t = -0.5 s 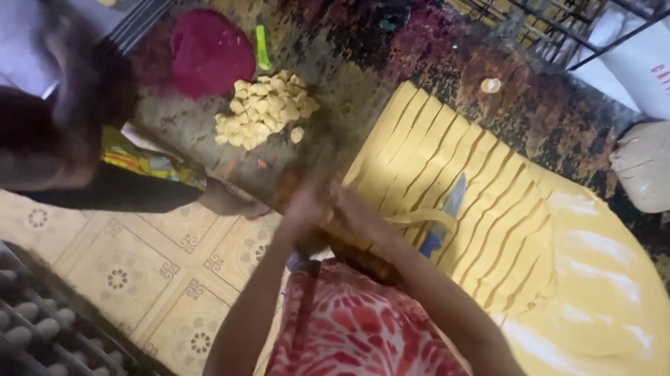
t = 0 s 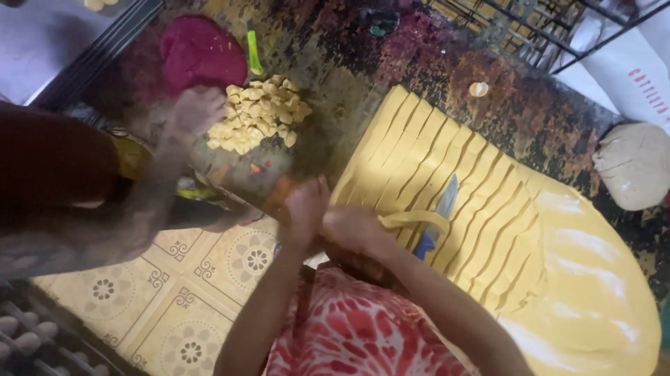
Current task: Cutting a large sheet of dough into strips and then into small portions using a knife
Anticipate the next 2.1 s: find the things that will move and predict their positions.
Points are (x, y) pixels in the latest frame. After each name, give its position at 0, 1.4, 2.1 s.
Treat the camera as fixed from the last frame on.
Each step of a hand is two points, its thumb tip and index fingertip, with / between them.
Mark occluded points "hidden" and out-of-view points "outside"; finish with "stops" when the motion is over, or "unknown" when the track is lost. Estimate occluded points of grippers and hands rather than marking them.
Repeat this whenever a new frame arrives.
long yellow dough strip: (398, 219) (378, 231) (376, 224)
left hand: (320, 176)/(316, 192) (331, 202)/(325, 216) (334, 201)/(327, 211)
right hand: (323, 232)/(325, 227) (333, 233)/(330, 228) (334, 222)/(334, 207)

